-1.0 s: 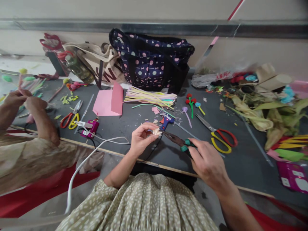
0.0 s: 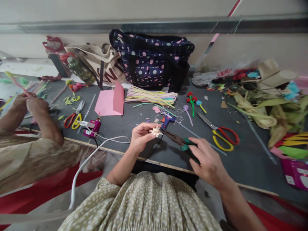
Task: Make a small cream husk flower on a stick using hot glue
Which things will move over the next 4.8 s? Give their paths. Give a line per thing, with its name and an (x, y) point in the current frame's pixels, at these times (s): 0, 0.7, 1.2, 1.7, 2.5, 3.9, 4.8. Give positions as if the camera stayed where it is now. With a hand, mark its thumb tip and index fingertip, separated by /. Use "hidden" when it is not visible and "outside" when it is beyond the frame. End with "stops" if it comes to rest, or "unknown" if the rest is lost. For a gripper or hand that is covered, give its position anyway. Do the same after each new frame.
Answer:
right hand: (194, 155)/(186, 150) (194, 153)/(185, 147) (192, 148)/(186, 145) (191, 150)/(185, 145) (193, 151)/(188, 145) (193, 154)/(184, 149) (191, 149)/(185, 145)

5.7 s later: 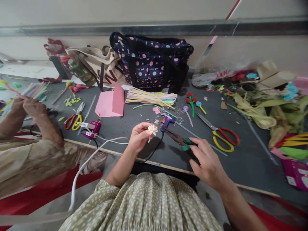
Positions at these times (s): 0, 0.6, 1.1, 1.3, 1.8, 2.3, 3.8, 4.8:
green-handled pliers: (183, 142) (180, 143) (177, 145) (177, 145) (177, 144) (176, 143) stops
right hand: (193, 154)/(186, 149) (191, 159)/(183, 151) (190, 160)/(181, 154) (190, 160)/(182, 155) (189, 159)/(181, 152) (188, 154)/(180, 148) (190, 154)/(181, 147) (189, 152)/(183, 148)

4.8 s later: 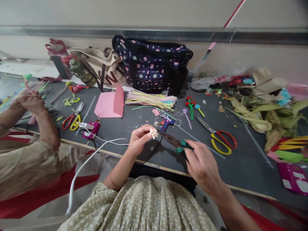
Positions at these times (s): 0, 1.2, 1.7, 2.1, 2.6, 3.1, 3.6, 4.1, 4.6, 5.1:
cream husk flower on a stick: (154, 133) (146, 123) (149, 124) (151, 128) (154, 130) (154, 130) (153, 130) (152, 131) (153, 130) (149, 124)
green-handled pliers: (178, 144) (189, 140) (181, 142) (176, 143) (176, 143) (177, 143) (176, 142) (176, 144) (177, 144) (182, 141)
left hand: (152, 135)/(152, 131) (144, 121)/(155, 121) (148, 125)/(151, 126) (149, 130)/(151, 128) (152, 132)/(153, 129) (153, 132)/(154, 129) (152, 132)/(153, 129) (151, 133)/(152, 129) (151, 131)/(152, 130) (148, 125)/(155, 123)

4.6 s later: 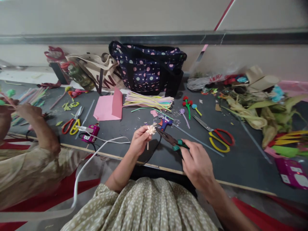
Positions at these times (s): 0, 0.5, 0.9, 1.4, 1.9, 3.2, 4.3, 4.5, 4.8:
cream husk flower on a stick: (151, 130) (147, 124) (150, 126) (150, 128) (151, 129) (151, 124) (153, 128) stops
green-handled pliers: (175, 143) (180, 141) (177, 141) (175, 142) (175, 143) (180, 141) stops
left hand: (149, 132)/(150, 131) (146, 125)/(153, 124) (148, 127)/(150, 130) (150, 130)/(148, 131) (149, 130)/(150, 132) (151, 127)/(154, 128) (153, 129)/(159, 131) stops

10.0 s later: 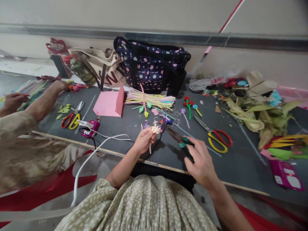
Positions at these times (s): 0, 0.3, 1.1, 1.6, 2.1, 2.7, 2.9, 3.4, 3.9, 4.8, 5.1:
cream husk flower on a stick: (155, 130) (144, 120) (140, 121) stops
green-handled pliers: (180, 140) (177, 145) stops
pink stem with yellow and green buds: (145, 105) (145, 105) (142, 103) (143, 88) (163, 74) (190, 98) (200, 102) (197, 112) (190, 110) (188, 106) (187, 106)
left hand: (154, 129)/(159, 131) (149, 123)/(150, 121) (142, 122)/(147, 125) stops
right hand: (188, 154)/(181, 145) (186, 155)/(180, 148) (144, 99)/(143, 99) (146, 88)/(146, 89) (159, 85)/(159, 87) (184, 105)/(184, 107) (188, 108)/(188, 111) (185, 113)/(184, 114) (181, 114)/(180, 116) (180, 113)/(180, 116) (178, 114)/(180, 117)

